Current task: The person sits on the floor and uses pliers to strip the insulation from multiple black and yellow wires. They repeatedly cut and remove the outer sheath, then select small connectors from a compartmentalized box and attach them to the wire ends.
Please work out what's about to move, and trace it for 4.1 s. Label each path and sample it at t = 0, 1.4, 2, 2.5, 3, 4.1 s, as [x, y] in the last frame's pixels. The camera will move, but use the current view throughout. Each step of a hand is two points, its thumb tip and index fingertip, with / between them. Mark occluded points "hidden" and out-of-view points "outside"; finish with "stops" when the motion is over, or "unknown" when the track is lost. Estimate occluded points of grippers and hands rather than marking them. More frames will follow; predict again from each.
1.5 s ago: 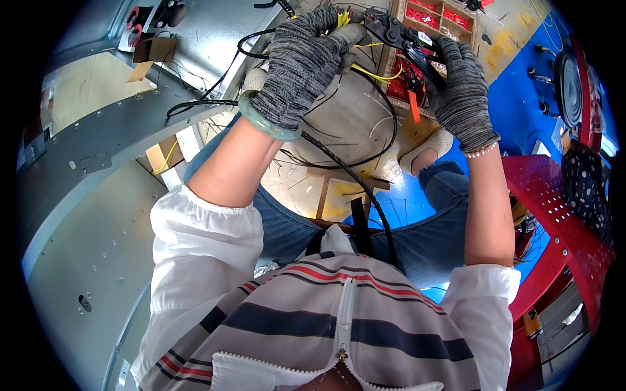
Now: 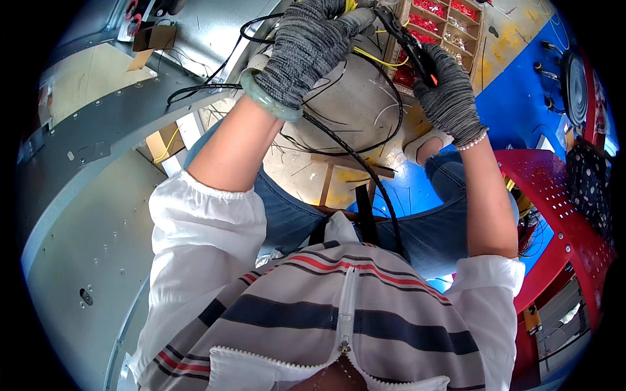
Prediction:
black crimping pliers with red handles: [409, 44] [455, 14] [444, 21] [406, 17] [447, 10] [467, 13]
black cable bundle with yellow wire ends: [358, 51] [378, 56] [381, 59] [381, 65] stops
silver ring terminal: hidden hidden [367, 32] [374, 33] [402, 24] [409, 30]
left hand: [378, 14]/outside [367, 21]/[370, 14] [385, 17]/[396, 15] outside outside [388, 29]/[393, 20]
right hand: [418, 78]/[421, 50] [442, 34]/[422, 14] [403, 47]/[409, 32] [382, 42]/[401, 24] [405, 34]/[414, 28] [421, 33]/[423, 21]

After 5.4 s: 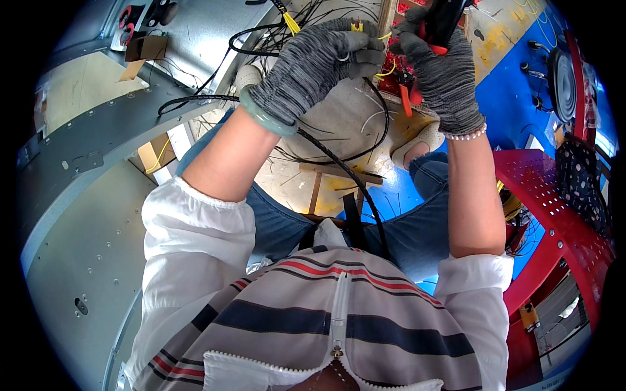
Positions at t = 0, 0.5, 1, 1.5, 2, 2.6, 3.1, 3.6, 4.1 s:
black crimping pliers with red handles: [442, 20] [437, 19] [438, 20] [447, 20] [426, 22] [433, 18] [399, 37] [399, 42] [393, 47]
black cable bundle with yellow wire ends: [377, 75] [379, 75] [378, 74] [375, 74] [381, 76] [358, 65] [350, 58] stops
silver ring terminal: hidden hidden [394, 33] [391, 39] [382, 23] [370, 4] outside outside [367, 6]
left hand: [361, 36]/[374, 36] [363, 37]/[370, 31] [368, 43]/[375, 45] [374, 51]/[375, 53] [381, 60]/[379, 56] [353, 29]/[362, 30] [344, 18]/[349, 19] [346, 21]/[353, 20] [349, 28]/[346, 27]
right hand: [413, 29]/[415, 13] [401, 40]/[407, 19] [409, 37]/[413, 19] [410, 27]/[412, 15] [406, 38]/[407, 18] [422, 56]/[429, 25] [426, 91]/[428, 40] [427, 84]/[426, 37] [405, 89]/[411, 54]

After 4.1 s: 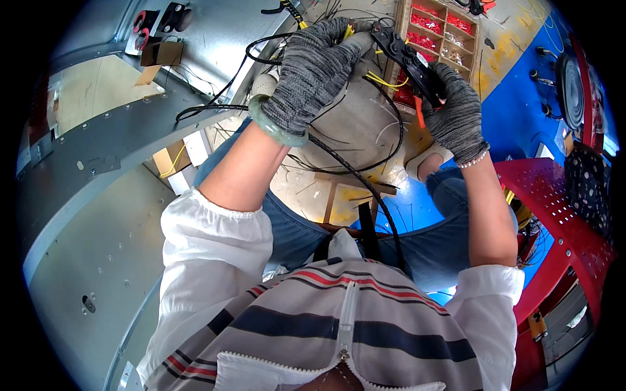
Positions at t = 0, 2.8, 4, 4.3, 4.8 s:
black crimping pliers with red handles: [409, 61] [352, 48] [512, 65] [472, 43] [499, 30]
black cable bundle with yellow wire ends: [370, 75] [363, 87] [389, 79] [395, 88] [375, 84]
left hand: [368, 43]/[364, 42] [362, 80]/[372, 67] [377, 50]/[385, 49] [395, 62]/[397, 60] [360, 27]/[382, 31]
right hand: [420, 102]/[426, 68] [376, 90]/[387, 54] [497, 56]/[497, 59] [435, 59]/[441, 49] [455, 50]/[461, 40]

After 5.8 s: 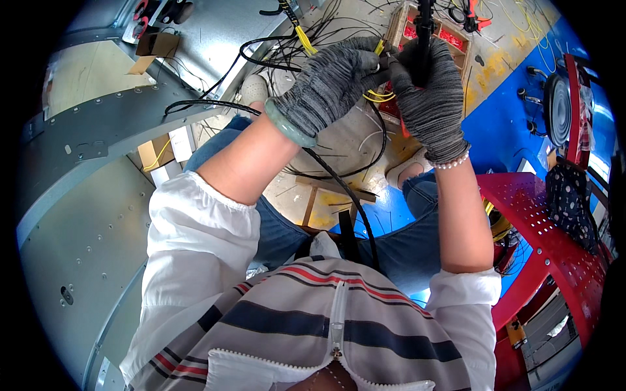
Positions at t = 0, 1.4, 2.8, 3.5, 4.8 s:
black crimping pliers with red handles: [423, 41] [438, 51] [442, 52] [438, 54] [439, 48]
silver ring terminal: [382, 61] [406, 51] [409, 46] [404, 48] [391, 34]
left hand: [372, 57]/[384, 47] [377, 66]/[380, 61] [385, 66]/[389, 66] [379, 66]/[387, 65] [380, 51]/[383, 47]
right hand: [390, 68]/[401, 51] [412, 55]/[408, 49] [414, 48]/[420, 49] [408, 51]/[410, 53] [419, 65]/[432, 37]

